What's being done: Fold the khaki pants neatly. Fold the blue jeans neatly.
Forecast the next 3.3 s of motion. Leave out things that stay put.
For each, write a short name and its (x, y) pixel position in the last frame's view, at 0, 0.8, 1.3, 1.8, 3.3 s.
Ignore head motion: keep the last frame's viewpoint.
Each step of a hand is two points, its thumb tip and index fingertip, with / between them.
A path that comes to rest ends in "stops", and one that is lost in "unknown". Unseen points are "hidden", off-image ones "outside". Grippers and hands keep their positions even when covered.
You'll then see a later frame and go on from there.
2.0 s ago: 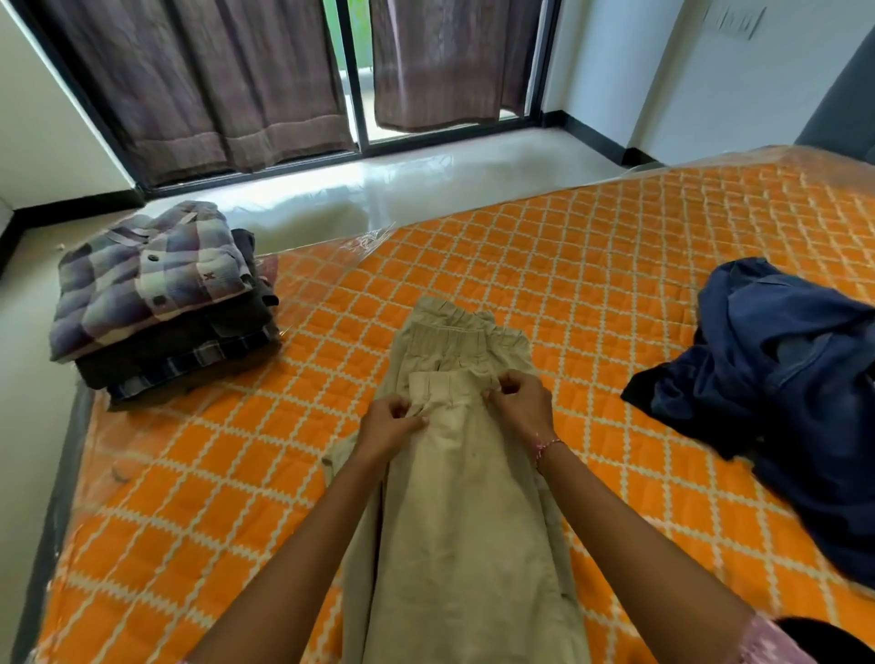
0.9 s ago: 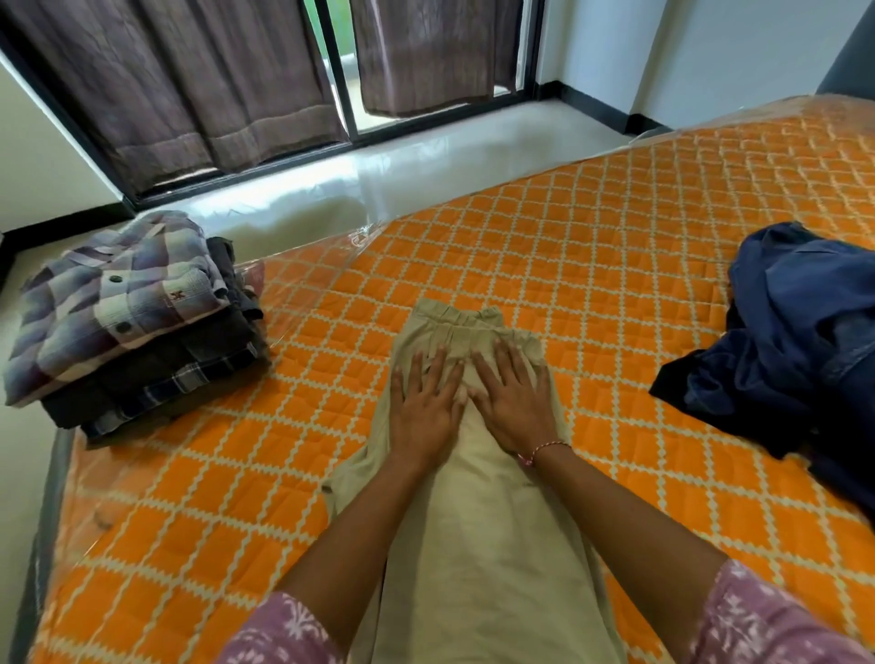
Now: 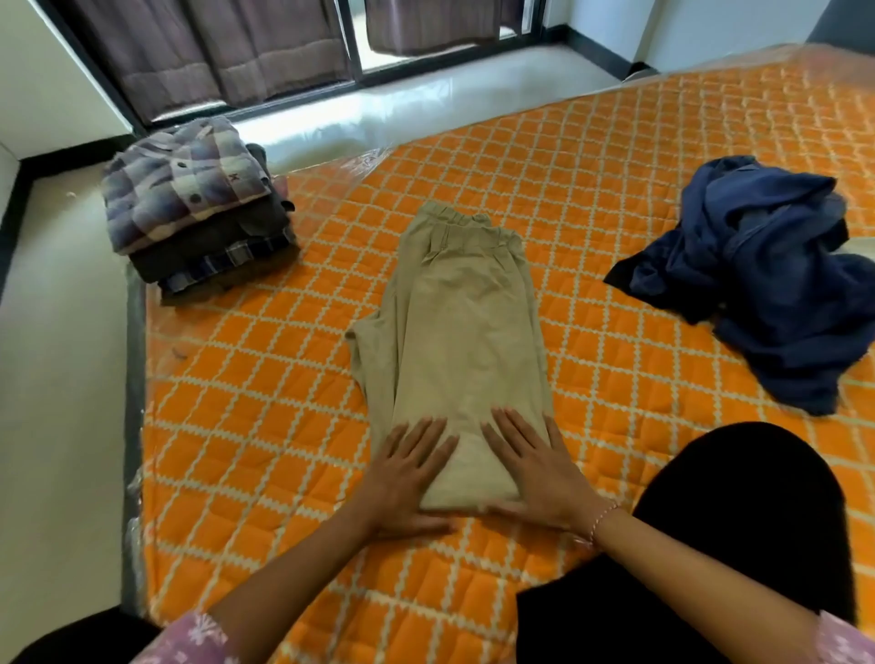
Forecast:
khaki pants: (458, 363) (500, 378) (490, 346) (491, 351) (196, 379)
left hand: (460, 509)/(448, 439) (439, 371)/(441, 349) (465, 297)/(441, 270) (458, 321)/(433, 343) (297, 318)/(252, 286)
right hand: (476, 492)/(491, 437) (599, 289)/(559, 322) (545, 316)/(564, 293) (551, 333)/(554, 352) (424, 307)/(422, 275)

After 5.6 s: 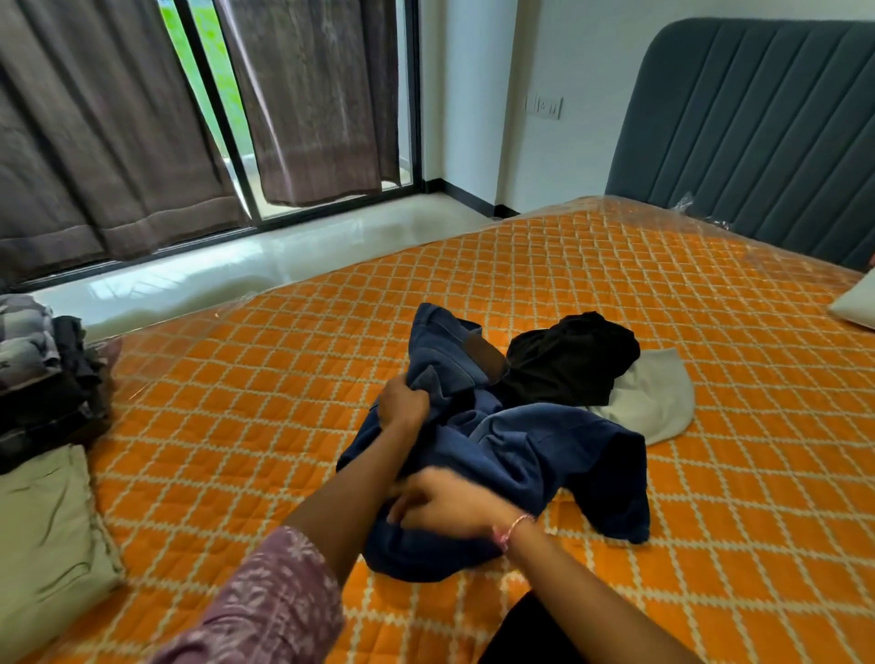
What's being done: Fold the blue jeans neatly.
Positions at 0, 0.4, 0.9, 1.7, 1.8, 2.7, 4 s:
blue jeans: (485, 452) (357, 437) outside outside outside outside (48, 373)
left hand: (411, 393)/(410, 386) (279, 360)/(283, 348) outside outside outside outside outside
right hand: (408, 511)/(385, 499) (416, 368)/(451, 341) outside (22, 146)/(65, 173) (33, 71)/(85, 110) outside (122, 194)/(123, 195)

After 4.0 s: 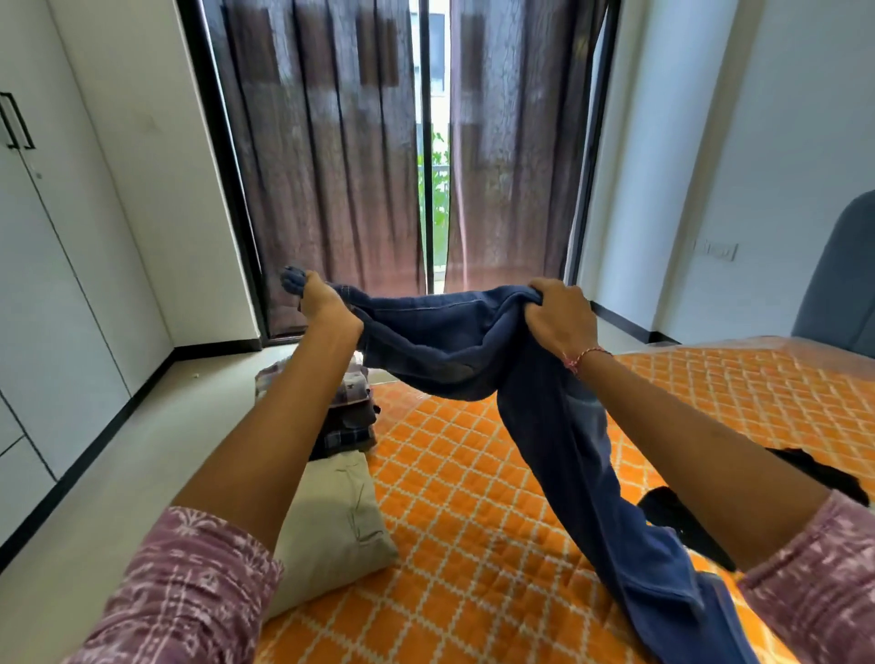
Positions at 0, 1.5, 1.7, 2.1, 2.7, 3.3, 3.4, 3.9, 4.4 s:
blue jeans: (526, 383) (510, 356) (499, 340) (494, 355) (486, 380) (495, 401) (513, 401) (566, 410) (541, 401)
left hand: (307, 269)/(321, 284) (454, 294)/(452, 310) (444, 257)/(447, 269) unknown
right hand: (537, 303)/(529, 303) (621, 328)/(612, 324) (644, 297)/(630, 293) (530, 382)/(534, 390) (549, 274)/(536, 291) (551, 251)/(534, 266) (545, 248)/(528, 262) (571, 254)/(566, 267) (612, 235)/(606, 255)

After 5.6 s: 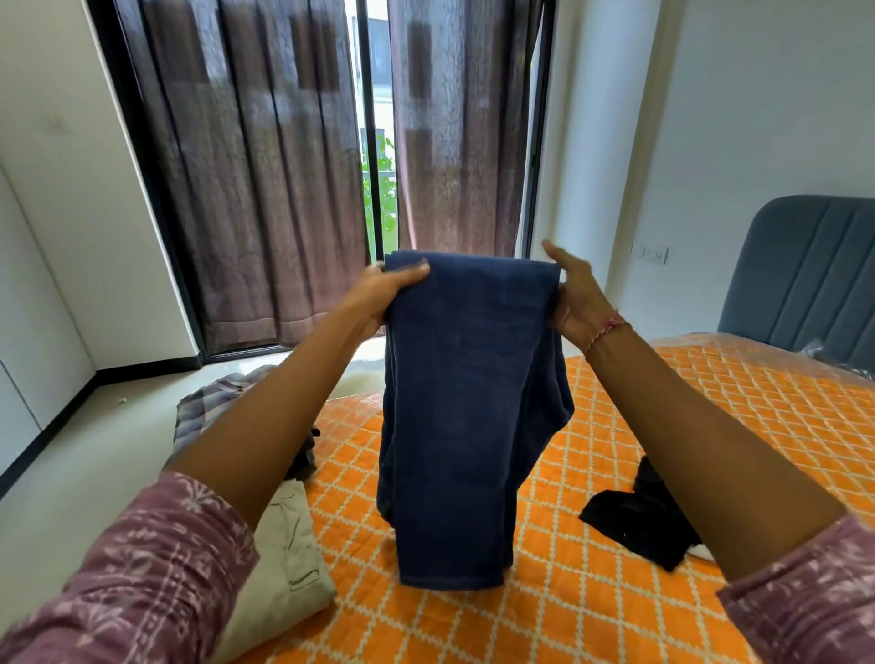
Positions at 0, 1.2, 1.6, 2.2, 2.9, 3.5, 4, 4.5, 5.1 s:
blue jeans: (465, 411) (464, 429) (466, 418) (488, 452) (460, 450) (447, 329) (457, 502) (462, 560) (470, 630)
left hand: (425, 264)/(412, 269) (413, 281)/(412, 266) (411, 271)/(396, 264) (476, 279)/(463, 267) (418, 298)/(416, 311) (406, 256)/(414, 245) (402, 626)/(408, 619) outside (444, 543)/(426, 529)
right hand: (520, 260)/(549, 272) (523, 276)/(518, 260) (523, 276)/(529, 268) (463, 240)/(471, 264) (527, 316)/(525, 312) (506, 242)/(489, 227) (516, 611)/(506, 606) outside (491, 544)/(500, 528)

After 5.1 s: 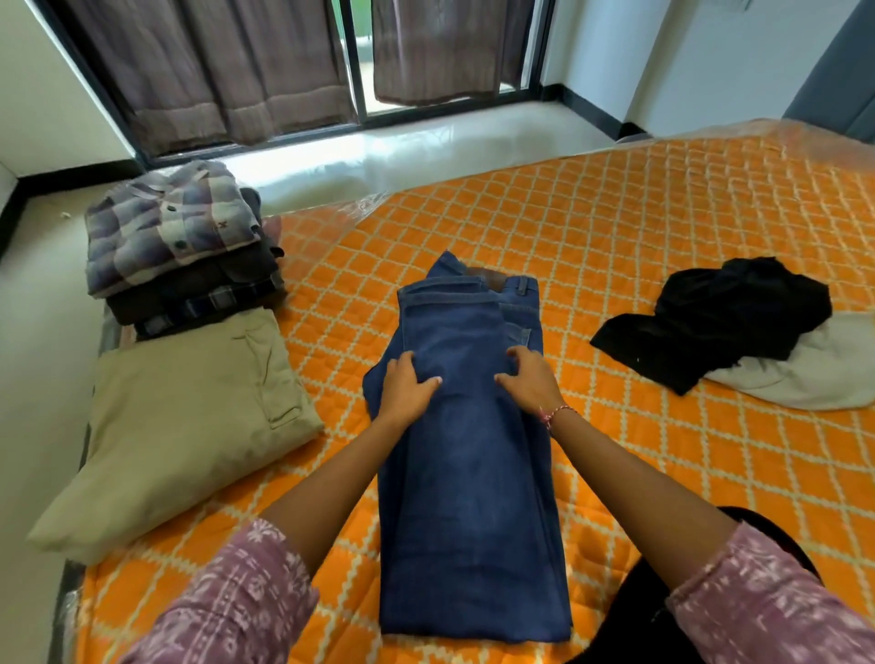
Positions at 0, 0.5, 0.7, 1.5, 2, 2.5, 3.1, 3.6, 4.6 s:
blue jeans: (468, 452) (462, 435) (465, 441) (467, 451) (466, 421) (473, 413) (508, 422) (493, 415) (413, 391)
left hand: (440, 375)/(419, 359) (409, 306)/(406, 304) (418, 327)/(412, 330) (457, 362)/(446, 340) (467, 508)/(459, 469) (444, 559)/(434, 552) (477, 390)/(482, 389) (470, 355)/(443, 339) (287, 394)/(293, 401)
right hand: (494, 374)/(503, 357) (496, 295)/(494, 294) (480, 320)/(491, 322) (494, 357)/(516, 333) (467, 495)/(498, 455) (506, 557)/(510, 573) (613, 426)/(574, 415) (554, 386)/(574, 364) (411, 370)/(409, 375)

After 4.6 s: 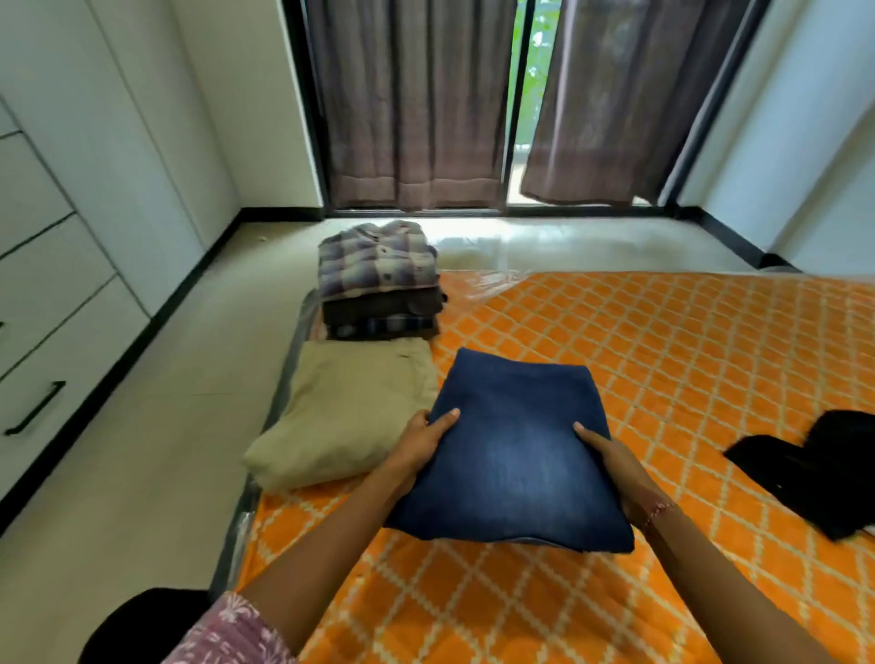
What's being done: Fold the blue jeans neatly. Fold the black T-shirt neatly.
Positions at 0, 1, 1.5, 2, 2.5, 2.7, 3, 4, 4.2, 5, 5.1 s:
blue jeans: (513, 452) (368, 395) (321, 379) stops
black T-shirt with print: outside outside outside outside outside (850, 437) (746, 422) (631, 423) (635, 383) (657, 409) (670, 416)
left hand: (449, 408)/(445, 417) (365, 385)/(337, 341) (626, 439)/(612, 390) (811, 462)/(804, 426) (791, 402)/(797, 430) (769, 396)/(807, 433) (713, 390)/(719, 387) (696, 328)/(638, 300) (683, 384)/(642, 269) (650, 260)/(660, 276) (710, 276)/(718, 320)
right hand: (559, 418)/(551, 423) (474, 381)/(481, 373) (747, 458)/(746, 444) outside outside (792, 419)/(778, 415) (812, 460)/(804, 457) (686, 320)/(676, 329) (702, 300)/(677, 295) (815, 311)/(814, 334) (812, 317)/(808, 330)

